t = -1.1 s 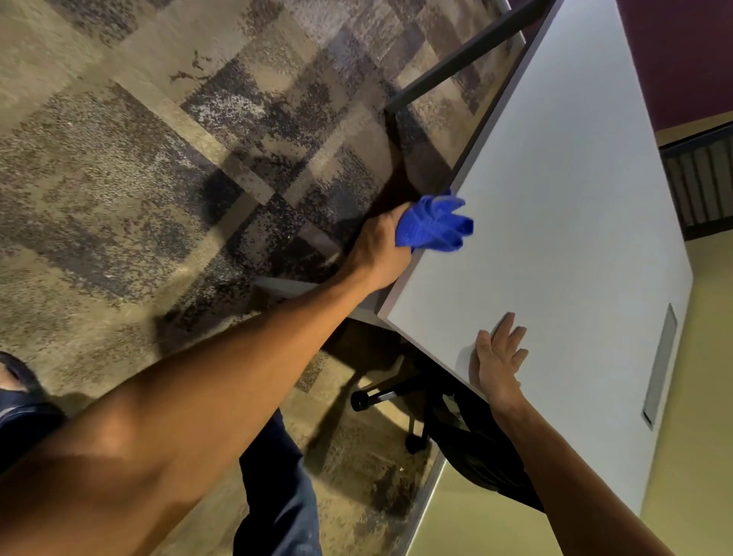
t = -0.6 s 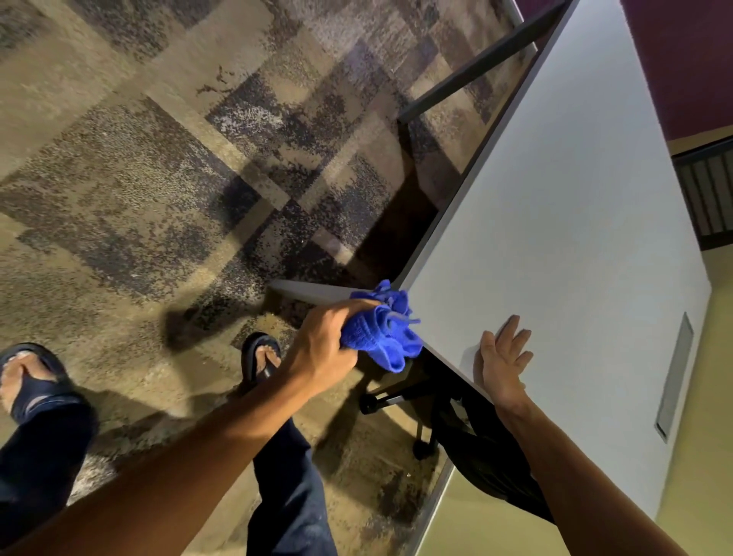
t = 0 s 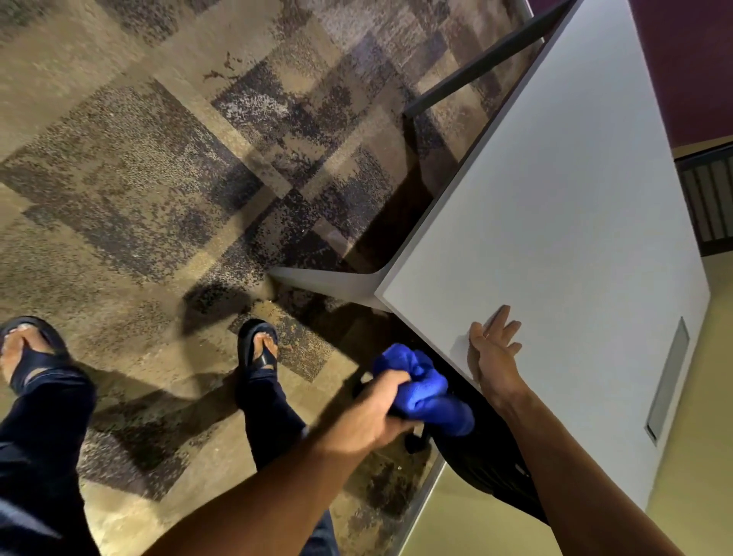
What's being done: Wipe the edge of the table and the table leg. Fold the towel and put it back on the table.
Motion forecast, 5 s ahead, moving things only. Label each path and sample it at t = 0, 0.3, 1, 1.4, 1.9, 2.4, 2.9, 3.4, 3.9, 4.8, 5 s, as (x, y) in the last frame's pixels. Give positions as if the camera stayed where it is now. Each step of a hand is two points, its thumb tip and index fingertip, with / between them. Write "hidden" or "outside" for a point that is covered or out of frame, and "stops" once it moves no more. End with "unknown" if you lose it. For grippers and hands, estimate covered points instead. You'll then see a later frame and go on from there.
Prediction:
blue towel: (420, 387) (440, 365) (319, 209) (238, 208) (171, 311) outside outside outside outside outside outside
left hand: (414, 375)/(425, 377) (429, 359)/(448, 356) (296, 198)/(319, 187) (210, 216)/(234, 214) (128, 374)/(206, 251) outside outside outside unknown

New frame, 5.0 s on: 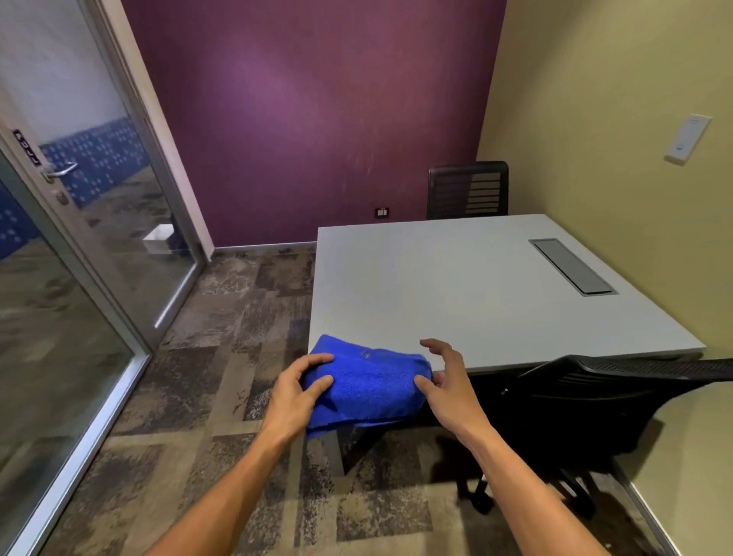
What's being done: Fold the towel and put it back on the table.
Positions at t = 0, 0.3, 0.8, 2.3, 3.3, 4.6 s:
blue towel: (366, 385) (372, 373) (364, 298) (402, 251) (371, 230) (357, 238)
left hand: (332, 381)/(333, 358) (342, 367)/(333, 330) (338, 295)/(331, 289) (380, 253)/(380, 255) (355, 231)/(353, 225) (359, 249)/(347, 240)
right hand: (414, 379)/(416, 343) (407, 377)/(408, 337) (402, 290)/(400, 280) (428, 250)/(428, 242) (389, 231)/(391, 223) (361, 249)/(366, 239)

